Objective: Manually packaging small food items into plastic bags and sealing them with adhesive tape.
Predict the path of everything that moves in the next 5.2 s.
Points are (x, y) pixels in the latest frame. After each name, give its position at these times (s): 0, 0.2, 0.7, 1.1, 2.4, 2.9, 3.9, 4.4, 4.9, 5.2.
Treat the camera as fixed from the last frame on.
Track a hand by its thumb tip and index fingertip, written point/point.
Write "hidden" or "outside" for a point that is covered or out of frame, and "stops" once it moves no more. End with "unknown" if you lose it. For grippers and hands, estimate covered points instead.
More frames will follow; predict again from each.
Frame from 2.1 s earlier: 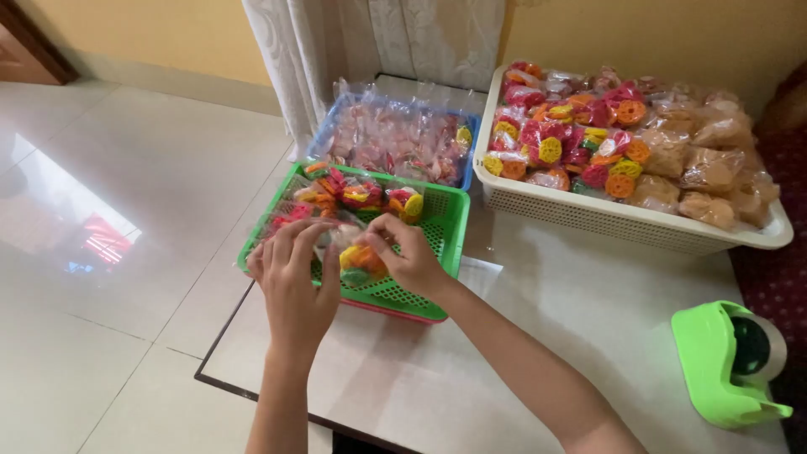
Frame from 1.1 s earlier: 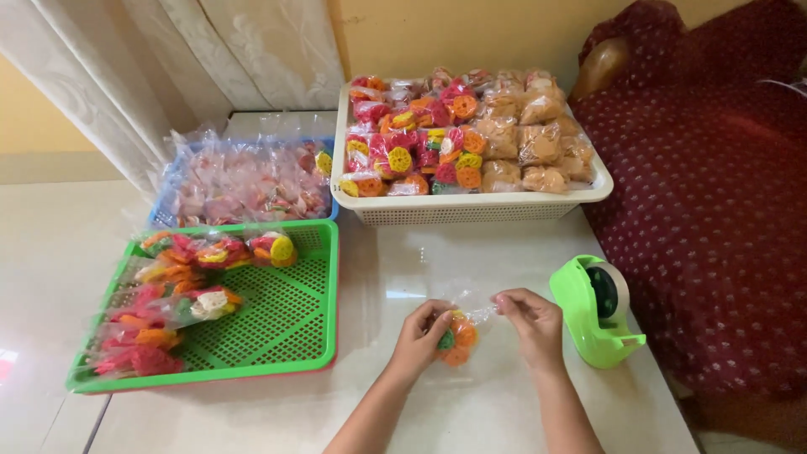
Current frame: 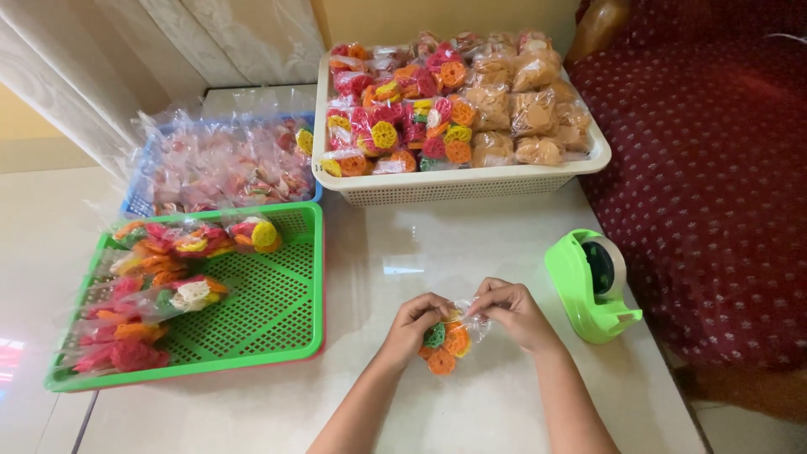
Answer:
clear bag of colorful wheel crackers: (446, 340) (445, 340) (434, 316) (439, 323) (437, 330) (441, 339) (447, 330) (436, 335) (442, 327) (443, 326)
left hand: (442, 312)/(450, 315) (438, 310)/(450, 315) (433, 297)/(425, 297) (433, 302)/(440, 281) (436, 298)/(438, 283) (448, 304)/(444, 292) (455, 321)/(458, 304) (435, 301)/(440, 301) (446, 316)/(448, 293) (443, 310)/(450, 294)
right hand: (475, 309)/(468, 314) (477, 309)/(467, 316) (444, 297)/(446, 285) (447, 298)/(447, 287) (449, 306)/(441, 307) (448, 303)/(446, 298) (456, 297)/(451, 296) (456, 312)/(445, 312) stops

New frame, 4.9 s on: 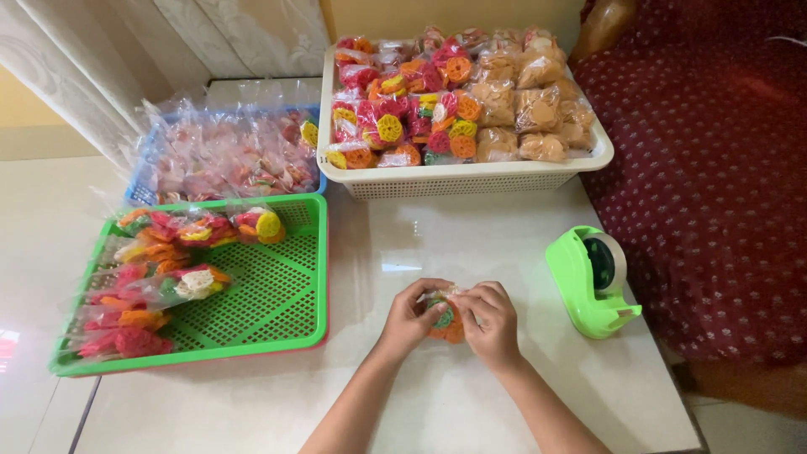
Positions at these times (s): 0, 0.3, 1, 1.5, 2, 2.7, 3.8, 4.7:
clear bag of colorful wheel crackers: (444, 318) (444, 317) (433, 294) (445, 297) (454, 302) (454, 303) (458, 301) (468, 312)
left hand: (447, 308)/(450, 285) (445, 302)/(452, 286) (436, 303)/(438, 283) (448, 311)/(450, 295) (451, 315)/(456, 298) (451, 315)/(455, 295) (459, 317)/(461, 298) (469, 330)/(484, 308)
right hand: (459, 298)/(450, 301) (457, 302)/(449, 303) (435, 316)/(433, 288) (636, 287)/(641, 285) (628, 289)/(630, 299) (627, 321)/(622, 333) (621, 339)/(623, 345) (475, 324)/(473, 333)

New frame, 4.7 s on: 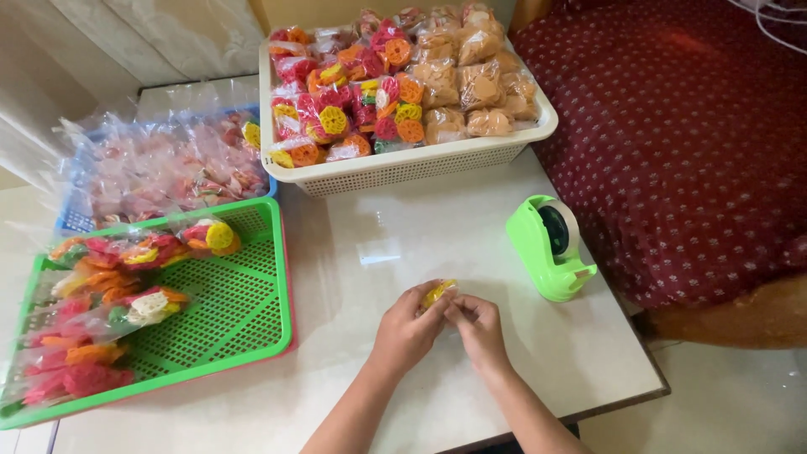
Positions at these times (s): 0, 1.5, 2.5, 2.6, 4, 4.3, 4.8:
left hand: (440, 314)/(451, 290) (429, 310)/(434, 291) (435, 303)/(437, 294) (435, 303)/(438, 291) (440, 306)/(443, 285) (438, 304)/(437, 280) (449, 316)/(449, 287)
right hand: (446, 307)/(445, 316) (429, 297)/(444, 309) (574, 257)/(575, 265) (572, 259)/(576, 267) (582, 287)/(580, 291) (597, 293)/(594, 298) (460, 317)/(463, 332)

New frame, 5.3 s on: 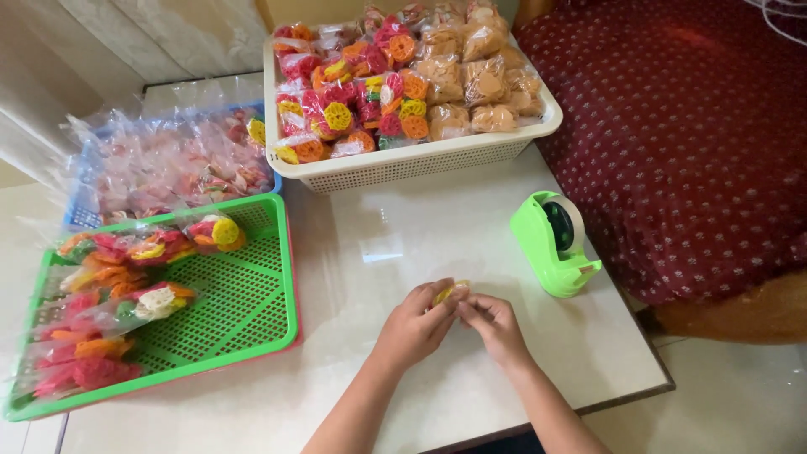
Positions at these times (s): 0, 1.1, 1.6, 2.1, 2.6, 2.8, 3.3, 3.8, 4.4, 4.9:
clear bag of colorful wheel crackers: (449, 295) (453, 293) (449, 289) (454, 290) (454, 289) (454, 289) (441, 285) (437, 285) (428, 279) (449, 273)
left hand: (456, 310)/(458, 301) (454, 309)/(458, 301) (454, 305)/(451, 300) (453, 306)/(456, 299) (454, 306)/(457, 299) (453, 306)/(456, 299) (445, 304)/(444, 292) (440, 309)/(435, 287) (440, 299)/(415, 256) (440, 291)/(437, 274)
right hand: (458, 302)/(458, 317) (449, 298)/(453, 315) (450, 299)/(455, 314) (450, 303)/(452, 312) (449, 304)/(454, 312) (446, 302)/(455, 315) (440, 297)/(452, 311) (439, 299)/(451, 314) (440, 303)/(442, 295) (447, 282)/(452, 272)

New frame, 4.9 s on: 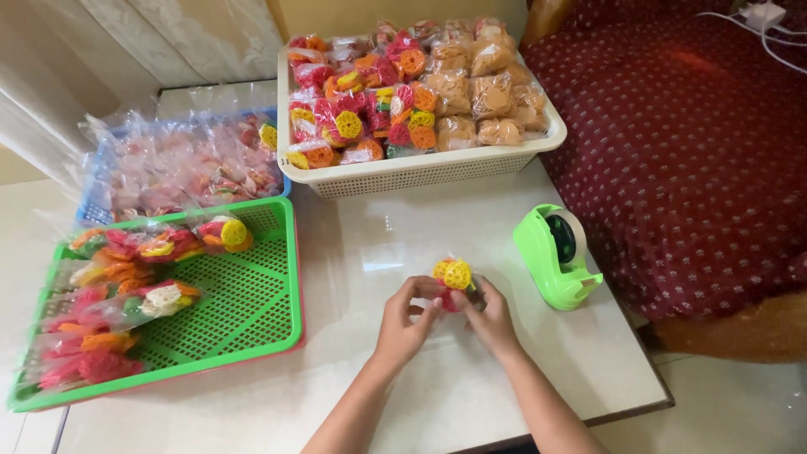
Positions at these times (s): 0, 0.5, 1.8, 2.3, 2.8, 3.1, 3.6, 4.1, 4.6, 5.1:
clear bag of colorful wheel crackers: (453, 281) (427, 279) (367, 104) (352, 116) (368, 127) stops
clear bag of colorful crackers with a white one: (156, 301) (156, 301) (156, 301) (156, 301) (160, 302) (201, 263) (429, 274) (429, 308) (438, 318) (441, 317)
left hand: (444, 298)/(442, 282) (434, 285)/(424, 265) (362, 128)/(363, 97) (335, 175)/(347, 136) (123, 310)/(130, 308) (171, 241)/(163, 215) (431, 266)/(421, 255) (433, 295)/(432, 286) (440, 293)/(444, 291) (446, 305)/(440, 286)
right hand: (451, 290)/(456, 281) (446, 289)/(444, 273) (373, 134)/(366, 97) (357, 152)/(346, 112) (161, 324)/(150, 285) (211, 249)/(208, 243) (428, 244)/(428, 230) (456, 262)/(454, 244) (451, 283)/(445, 274) (455, 276)/(454, 268)

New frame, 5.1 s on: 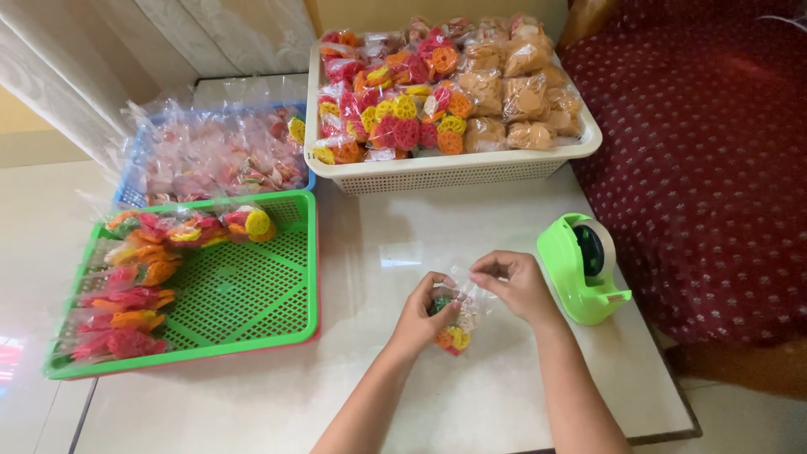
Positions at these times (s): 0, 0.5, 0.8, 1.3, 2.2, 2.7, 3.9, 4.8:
clear bag of colorful crackers with a white one: (454, 319) (454, 320) (456, 318) (440, 308) (434, 309) (427, 312) (434, 312) (439, 308)
left hand: (460, 307)/(454, 287) (462, 306)/(460, 287) (454, 297)/(456, 295) (434, 287)/(434, 275) (425, 285)/(430, 261) (418, 274)/(424, 261) (434, 282)/(433, 273) (441, 290)/(435, 261)
right hand: (471, 278)/(470, 270) (471, 289)/(464, 281) (473, 288)/(464, 285) (468, 262)/(464, 241) (442, 278)/(437, 268) (439, 283)/(421, 277) (441, 277)/(438, 272) (445, 275)/(440, 272)

